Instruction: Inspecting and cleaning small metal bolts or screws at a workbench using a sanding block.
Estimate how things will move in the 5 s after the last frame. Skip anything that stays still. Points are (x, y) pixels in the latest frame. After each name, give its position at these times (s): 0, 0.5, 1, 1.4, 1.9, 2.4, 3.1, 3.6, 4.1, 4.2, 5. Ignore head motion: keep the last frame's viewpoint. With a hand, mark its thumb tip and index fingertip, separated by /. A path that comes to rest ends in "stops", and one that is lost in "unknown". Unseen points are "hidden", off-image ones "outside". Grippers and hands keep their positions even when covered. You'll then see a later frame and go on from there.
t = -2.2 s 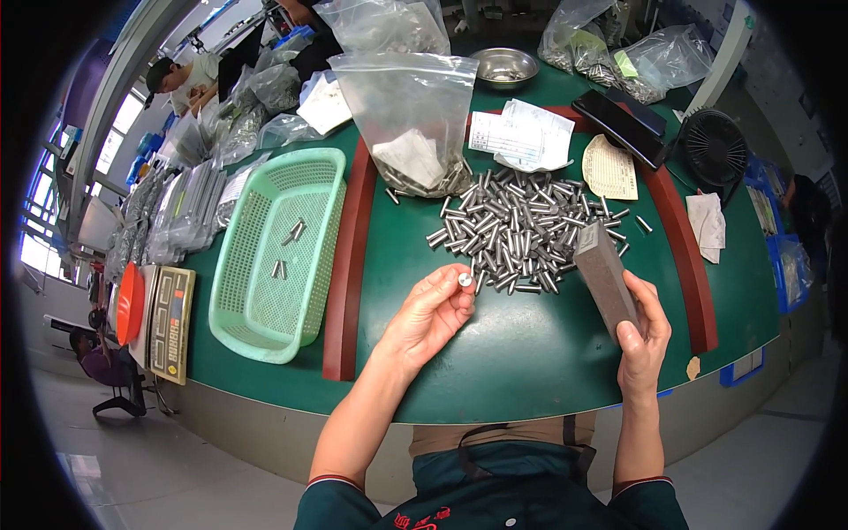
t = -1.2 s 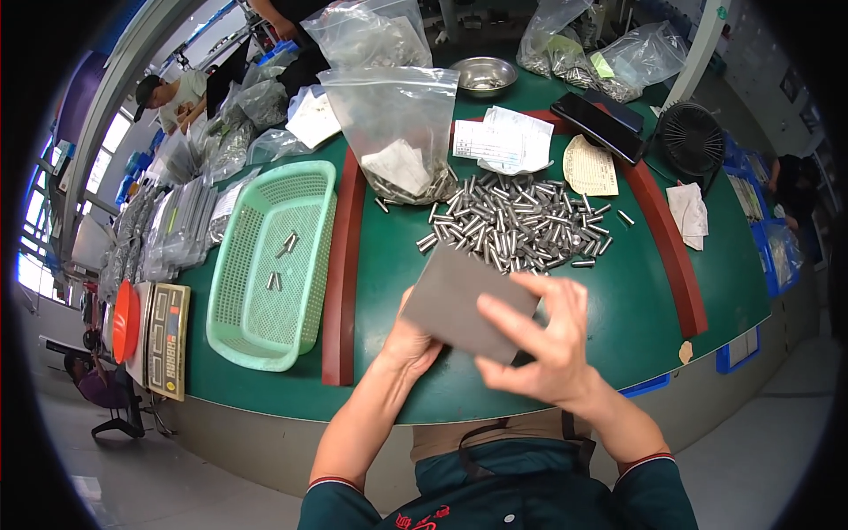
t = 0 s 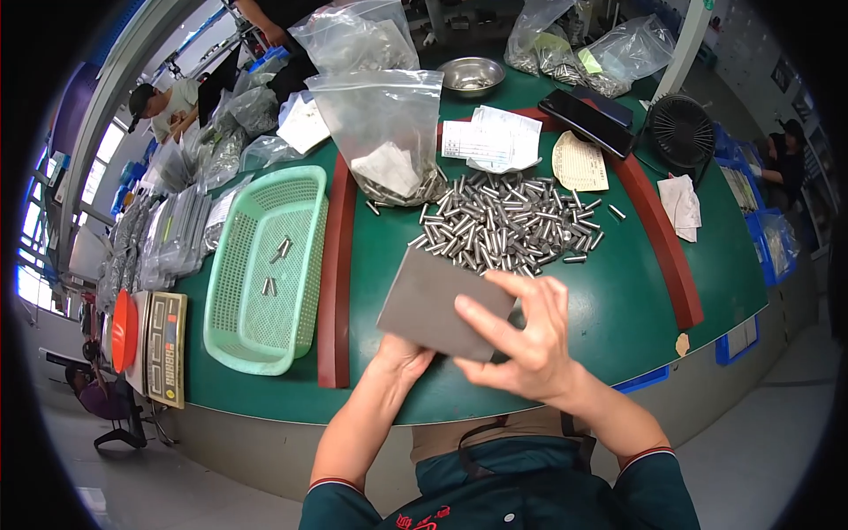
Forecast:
gray sanding block: (445, 305) (510, 230) (445, 299) (471, 253) (505, 239) (442, 309) (475, 288) (521, 255) (496, 298) (503, 287) (577, 246)
small metal bolt: hidden (457, 295) (459, 297) (460, 299) (457, 292) (453, 320) (449, 357) (449, 320) (451, 309) (451, 307) (454, 291)
left hand: (432, 280)/(437, 267) (438, 288)/(446, 292) (434, 291)/(440, 268) (441, 299)/(452, 287) (443, 287)/(464, 286) (441, 295)/(459, 293) (435, 339)/(449, 330) (441, 312)/(448, 313) (452, 297)/(448, 281) (451, 303)/(445, 287) (460, 302)/(453, 285)
right hand: (475, 345)/(470, 287) (511, 288)/(524, 230) (472, 339)/(467, 284) (489, 306)/(496, 248) (506, 306)/(523, 246) (475, 348)/(471, 293) (490, 346)/(493, 283) (526, 307)/(541, 254) (515, 349)/(513, 292) (524, 332)/(525, 276) (582, 297)/(599, 246)

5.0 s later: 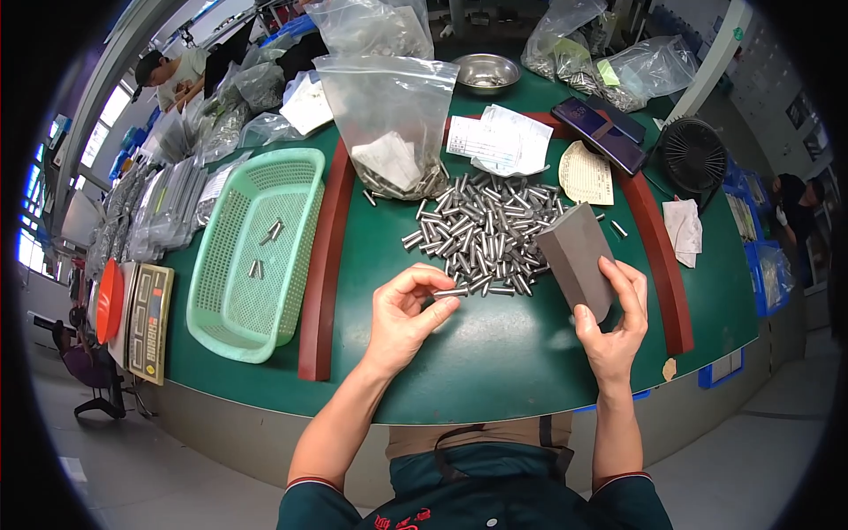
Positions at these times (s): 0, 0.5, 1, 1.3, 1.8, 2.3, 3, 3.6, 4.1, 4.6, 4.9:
gray sanding block: (579, 261) (566, 264) (563, 264) (563, 265) (563, 265) (563, 265) (546, 260) (570, 264) (566, 261) (563, 258) (576, 262)
small metal bolt: (449, 293) (419, 290) (402, 277) (403, 280) (408, 285) (409, 286) (411, 289) (425, 280) (421, 285) (427, 285) (431, 285)
left hand: (454, 305)/(448, 287) (423, 289)/(416, 280) (412, 281)/(412, 268) (414, 282)/(418, 263) (403, 271)/(412, 264) (409, 282)/(420, 271) (417, 287)/(428, 274) (426, 283)/(430, 273) (417, 280)/(420, 280) (422, 284)/(427, 283) (429, 279)/(440, 277)
right hand: (577, 313)/(601, 264) (548, 313)/(581, 263) (546, 314)/(577, 263) (546, 315)/(578, 264) (545, 315)/(577, 265) (546, 316)/(577, 266) (543, 311)/(572, 262) (553, 312)/(586, 263) unknown

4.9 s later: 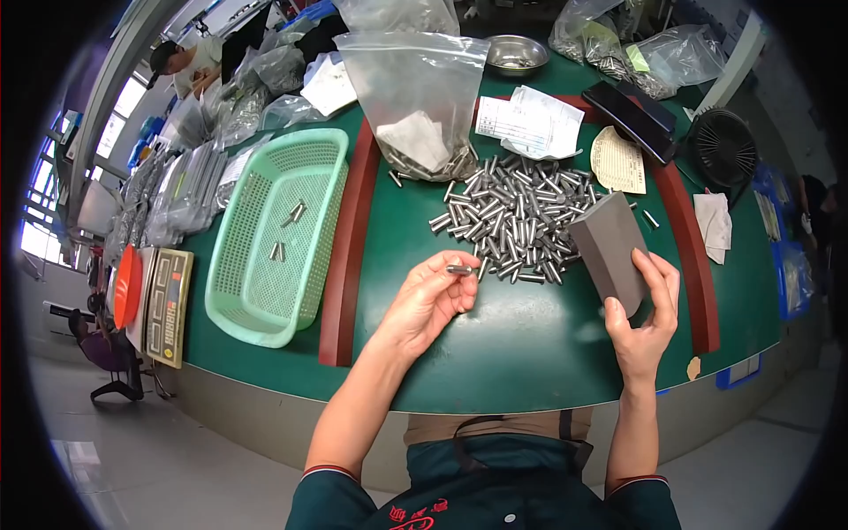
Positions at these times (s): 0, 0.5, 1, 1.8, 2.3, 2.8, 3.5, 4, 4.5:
gray sanding block: (611, 253) (615, 252) (621, 237) (666, 225) (662, 213) (660, 214) (653, 232) (658, 230) (641, 232)
small metal bolt: (460, 270) (470, 271) (442, 297) (297, 312) (312, 304) (312, 304) (312, 304) (312, 304) hidden
small metal bolt: (282, 252) (282, 252) (282, 252) (282, 252) (282, 252) (282, 252) (282, 252) (290, 249) (361, 367)
left hand: (458, 264)/(469, 262) (460, 256)/(476, 258) (442, 310)/(437, 292) (279, 326)/(266, 324) (280, 305)/(273, 304) (280, 328)/(270, 321) (254, 262)/(254, 251) (284, 258)/(289, 243) (351, 369)/(346, 342)
right hand: (609, 305)/(633, 255) (612, 301)/(634, 252) (604, 283)/(634, 239) (649, 262)/(672, 232) (650, 252)/(671, 222) (650, 251)/(670, 222) (647, 273)/(670, 239) (653, 274)/(672, 237) (629, 280)/(657, 237)

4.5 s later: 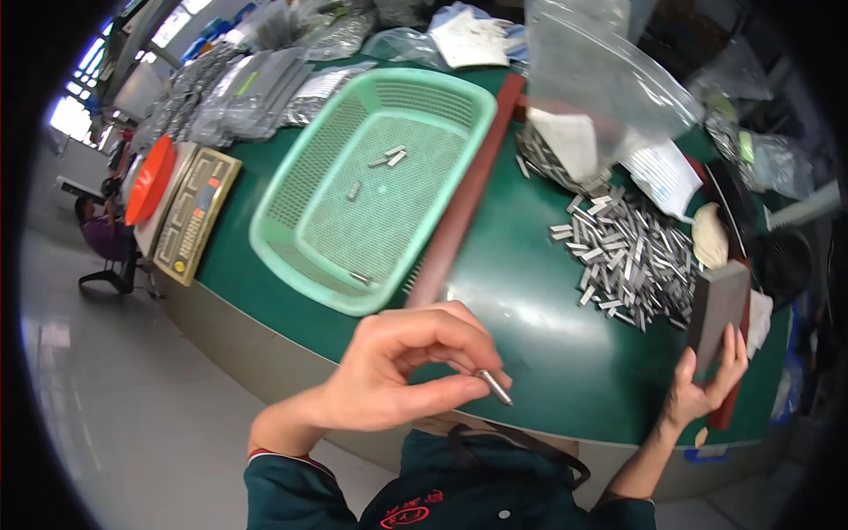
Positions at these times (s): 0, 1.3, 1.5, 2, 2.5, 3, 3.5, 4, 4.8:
gray sanding block: (717, 315) (683, 325) (677, 327) (679, 324) (677, 324) (676, 323) (674, 321) (656, 327) (611, 349)
small metal bolt: (494, 387) (566, 316) (567, 305) (565, 297) (568, 299) (571, 305) (572, 305) (573, 314) (580, 313)
left hand: (473, 383)/(484, 355) (558, 320)/(568, 309) (558, 303)/(564, 289) (562, 314)/(567, 276) (563, 315)/(570, 275) (568, 322)/(572, 283) (566, 316)/(572, 283) (560, 311)/(569, 287) (566, 317)/(575, 297)

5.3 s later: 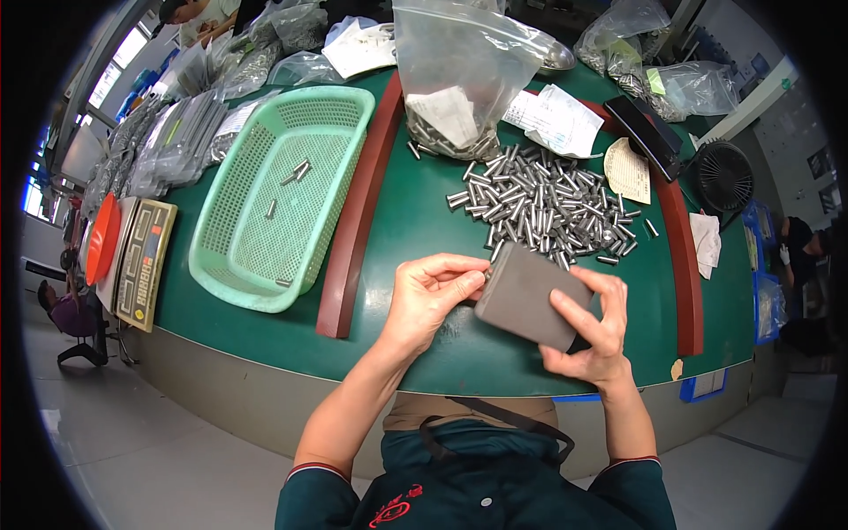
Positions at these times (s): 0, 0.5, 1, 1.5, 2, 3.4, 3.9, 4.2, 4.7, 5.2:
gray sanding block: (533, 297) (537, 295) (523, 316) (577, 267) (525, 315) (606, 259) stops
small metal bolt: (486, 273) (490, 276) (492, 281) (495, 287) (484, 276) (488, 278) (477, 261) (471, 255) (465, 253) (464, 255)
left hand: (474, 277)/(481, 263) (478, 280)/(482, 269) (478, 281)/(482, 270) (476, 278)/(483, 269) (473, 278)/(480, 267) (468, 272)/(481, 257) (453, 259)/(461, 258) (446, 252)/(457, 249) (448, 256)/(458, 247) (450, 254)/(466, 248)
right hand: (541, 346)/(545, 302) (549, 339)/(553, 294) (544, 350)/(543, 308) (573, 318)/(597, 264) (545, 349)/(548, 303) (596, 310)/(626, 260) unknown

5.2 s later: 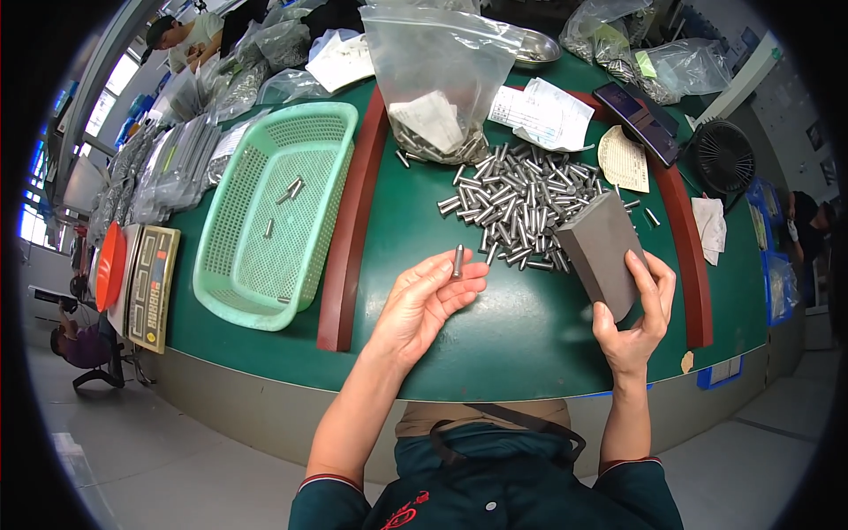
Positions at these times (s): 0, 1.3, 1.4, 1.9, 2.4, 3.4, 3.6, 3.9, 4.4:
gray sanding block: (603, 254) (580, 267) (556, 283) (537, 309) (539, 306) (534, 304) (538, 301) (589, 261) (598, 260)
small metal bolt: (458, 261) (470, 273) (476, 278) (479, 291) (488, 288) (485, 290) (484, 291) (494, 300) (490, 293)
left hand: (444, 261)/(461, 253) (450, 262)/(473, 268) (454, 266)/(478, 275) (464, 275)/(481, 288) (473, 288)/(486, 282) (474, 283)/(484, 287) (474, 285)/(484, 288) (478, 288)/(490, 293) (472, 283)/(486, 283)
right hand: (599, 308)/(625, 254) (578, 320)/(599, 265) (564, 336)/(577, 282) (555, 351)/(551, 304) (555, 352)/(553, 304) (549, 351)/(544, 305) (552, 346)/(551, 298) (583, 317)/(606, 260) (591, 313)/(615, 258)

